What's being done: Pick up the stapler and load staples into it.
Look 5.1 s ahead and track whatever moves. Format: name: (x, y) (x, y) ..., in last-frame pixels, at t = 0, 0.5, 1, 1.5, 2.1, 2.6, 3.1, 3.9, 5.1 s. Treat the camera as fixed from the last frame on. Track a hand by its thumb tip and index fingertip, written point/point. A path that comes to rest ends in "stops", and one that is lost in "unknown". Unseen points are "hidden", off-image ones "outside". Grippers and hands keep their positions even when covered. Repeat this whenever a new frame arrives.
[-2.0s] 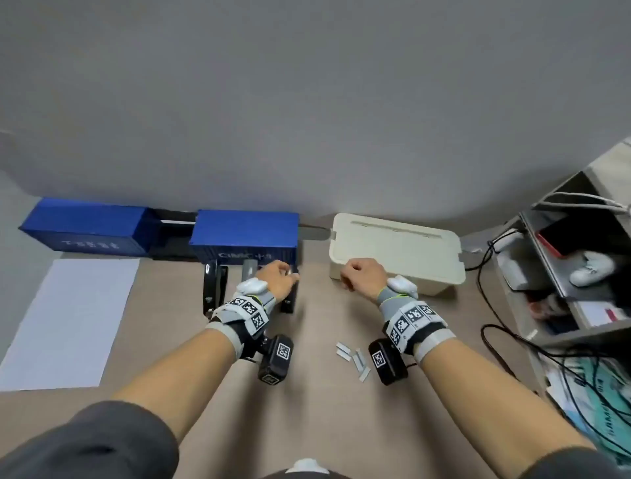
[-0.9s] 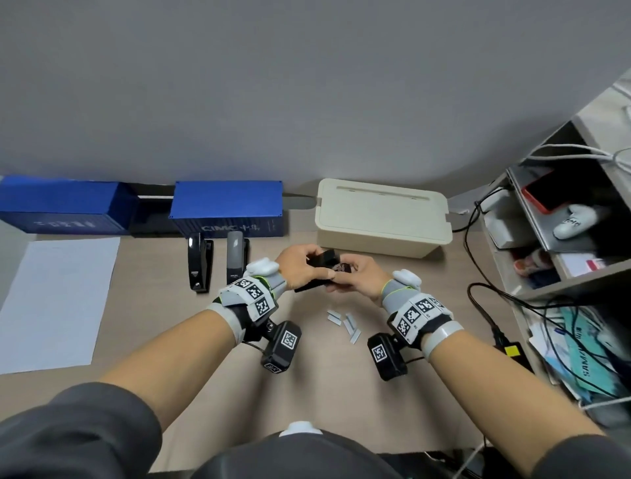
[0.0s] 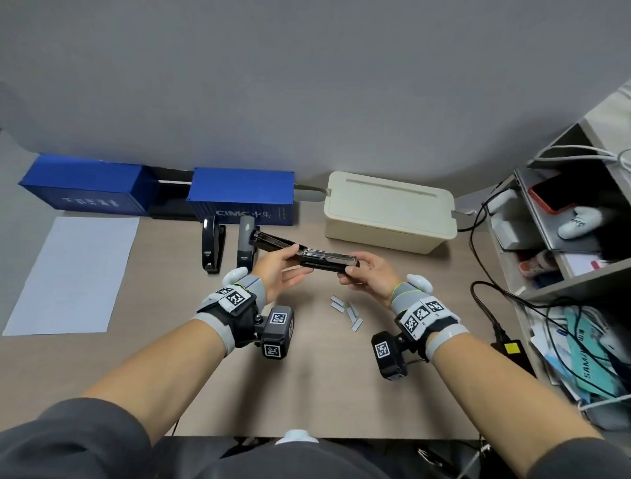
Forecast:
slim black stapler: (308, 256) (270, 275) (262, 282) (288, 273) (287, 269) (288, 268) (287, 267) (266, 283) (274, 269)
staple strip: (337, 301) (335, 298) (333, 294) (325, 265) (313, 264) (314, 263) (312, 264) hidden hidden
staple strip: (337, 307) (337, 307) (337, 307) (337, 307) (337, 307) (337, 307) (337, 307) (335, 310) (318, 258)
left hand: (298, 247)/(303, 251) (261, 266)/(264, 270) (257, 272)/(258, 276) (283, 265)/(284, 269) (283, 261)/(286, 266) (283, 256)/(286, 262) (282, 254)/(285, 261) (259, 280)/(263, 280) (264, 262)/(269, 265)
right hand: (347, 269)/(345, 257) (329, 299)/(342, 300) (329, 284)/(334, 289) (330, 267)/(331, 261) (314, 264)/(316, 261) (317, 261)/(318, 260) (317, 264)/(317, 262) (332, 305)/(336, 303) (319, 261)/(320, 255)

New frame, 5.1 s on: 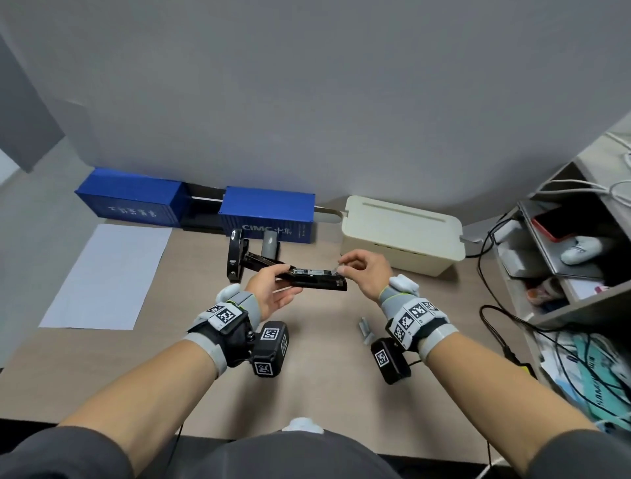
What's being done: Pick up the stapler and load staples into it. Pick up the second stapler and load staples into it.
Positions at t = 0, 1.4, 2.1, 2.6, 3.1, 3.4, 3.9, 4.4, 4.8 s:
slim black stapler: (297, 276) (314, 264) (310, 257) (303, 249) (302, 257) stops
gray stapler: (270, 246) (270, 246) (270, 246) (270, 246) (270, 246) (270, 246) (274, 277) (305, 283) (312, 284)
left hand: (289, 267)/(293, 270) (305, 269)/(303, 260) (315, 266)/(306, 259) (312, 255)/(297, 259) (303, 253)/(286, 246) (276, 266)/(263, 252) (273, 285)/(268, 279) (318, 287)/(312, 277) (318, 270)/(313, 263)
right hand: (339, 270)/(340, 264) (329, 272)/(330, 259) (316, 242)/(324, 242) (349, 274)/(348, 274) (344, 281)/(342, 281) (340, 282)/(338, 283) (318, 279)/(318, 276) (321, 289)/(322, 287) (337, 289)/(335, 283)

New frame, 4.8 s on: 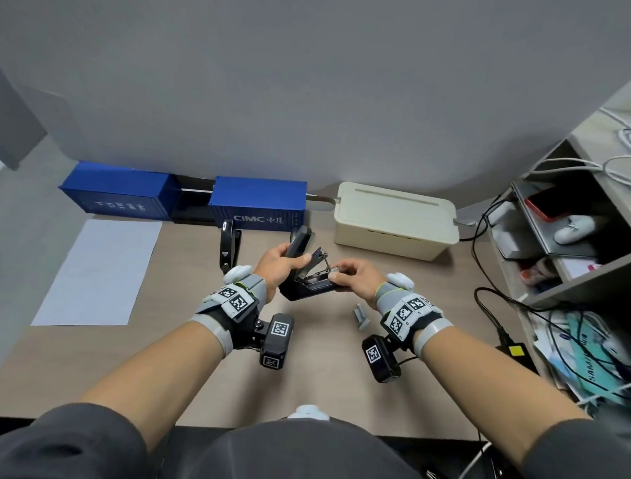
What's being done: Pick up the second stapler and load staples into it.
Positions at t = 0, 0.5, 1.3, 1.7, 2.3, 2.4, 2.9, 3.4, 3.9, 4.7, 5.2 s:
gray stapler: (305, 272) (302, 273) (289, 300) (287, 305) (291, 300) (292, 298) (298, 291) (295, 293) (285, 298) (296, 297) (297, 297)
staple strip: (363, 324) (363, 324) (363, 324) (363, 314) (362, 300) (353, 289) (331, 288) (320, 293) hidden hidden hidden
left hand: (310, 258)/(305, 251) (270, 255)/(289, 268) (278, 290)/(276, 297) (275, 295)/(277, 302) (277, 287)/(277, 293) (280, 284)/(280, 290) (286, 277)/(290, 281) (287, 276)/(290, 282) (273, 284)/(275, 290) (283, 285)/(286, 292) (285, 285)/(287, 293)
right hand: (330, 276)/(328, 270) (346, 272)/(345, 265) (370, 330)/(373, 331) (357, 326)/(369, 326) (365, 302)/(365, 296) (357, 295)/(358, 289) (330, 290)/(332, 284) (324, 296)/(325, 291) (362, 296)/(359, 295) (377, 301)/(379, 305) (391, 299)/(382, 297)

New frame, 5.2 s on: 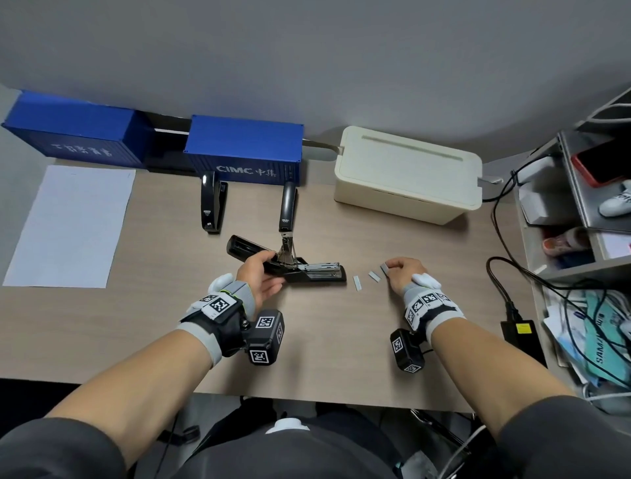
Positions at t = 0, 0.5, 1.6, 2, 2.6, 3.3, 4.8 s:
gray stapler: (288, 268) (287, 267) (272, 266) (272, 265) (270, 266) (273, 267) (275, 230)
staple strip: (385, 269) (385, 271) (335, 254) (330, 259) (322, 260) (322, 263) hidden
left hand: (274, 254)/(278, 260) (274, 252)/(277, 258) (258, 249)/(262, 254) (258, 246)/(262, 250) (258, 247)/(263, 250) (260, 246)/(264, 250) (283, 240)/(279, 219)
right hand: (394, 269)/(384, 266) (397, 273)/(389, 270) (339, 263)/(333, 256) (333, 264)/(326, 258) (327, 260)/(324, 258) (325, 264)/(322, 259) (278, 209)/(302, 193)

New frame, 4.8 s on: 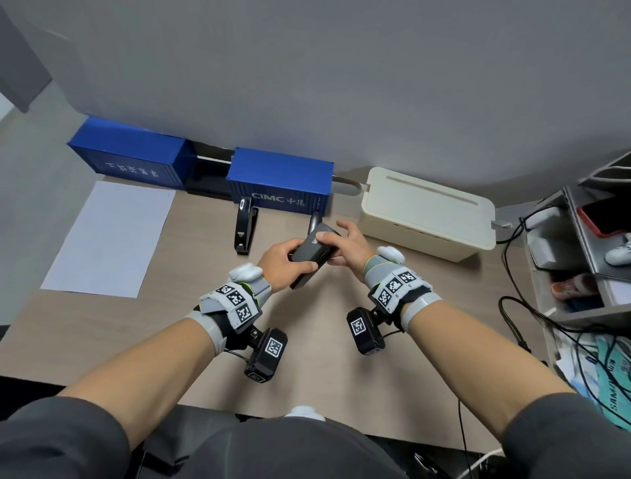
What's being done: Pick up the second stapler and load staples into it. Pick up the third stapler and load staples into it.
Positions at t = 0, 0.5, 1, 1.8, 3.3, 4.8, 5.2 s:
gray stapler: (313, 255) (290, 230) (291, 221) (292, 226) stops
large black stapler: (246, 226) (246, 226) (246, 226) (246, 221) (315, 272) (358, 251) (355, 257)
left hand: (318, 265)/(314, 246) (297, 234)/(289, 229) (300, 228)/(287, 220) (245, 229)/(240, 217) (330, 266)/(326, 254) (329, 257)/(341, 251) (367, 262)/(362, 250)
right hand: (316, 236)/(335, 223) (320, 218)/(319, 228) (317, 236)/(326, 235) (312, 228)/(328, 225) (345, 266)/(343, 263) (382, 258)/(383, 253) (378, 260)/(381, 258)

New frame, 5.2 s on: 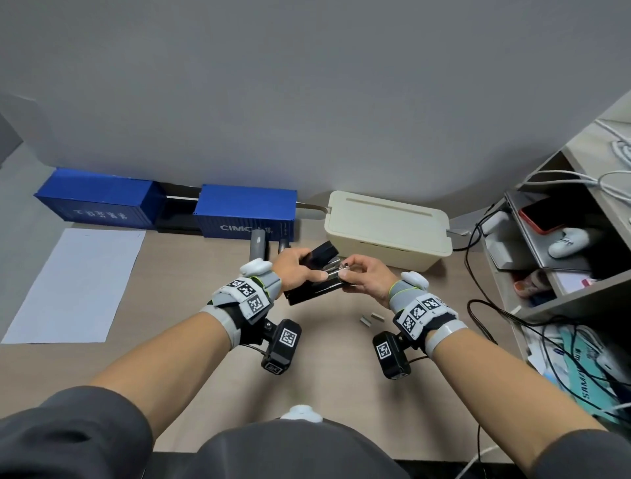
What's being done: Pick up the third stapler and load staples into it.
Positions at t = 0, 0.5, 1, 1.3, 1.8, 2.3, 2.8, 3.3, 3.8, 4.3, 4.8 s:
large black stapler: (317, 274) (316, 285) (308, 288) (307, 287) (307, 287) (305, 291) (289, 303) (276, 316) (280, 306) (285, 303) (285, 302)
staple strip: (378, 317) (378, 317) (380, 304) (371, 277) (344, 282) (339, 290) hidden hidden hidden hidden hidden
staple strip: (366, 322) (366, 322) (366, 322) (366, 322) (366, 322) (366, 322) (366, 322) (351, 307) (334, 289) (329, 291) (329, 292)
left hand: (327, 277)/(323, 266) (324, 292)/(325, 278) (315, 295)/(314, 280) (313, 293)/(313, 278) (313, 298)/(314, 281) (312, 301)/(313, 283) (299, 313)/(297, 293) (283, 324)/(282, 308) (286, 318)/(286, 296) (290, 314)/(289, 294) (290, 313)/(289, 294)
right hand: (339, 274)/(341, 271) (376, 302)/(377, 293) (377, 307)/(380, 308) (376, 285)/(373, 279) (341, 285)/(338, 278) (339, 292)/(335, 286) (356, 298)/(353, 290) (357, 322)/(362, 329) (333, 293)/(331, 287) (331, 294)/(327, 290) (332, 295)/(327, 292)

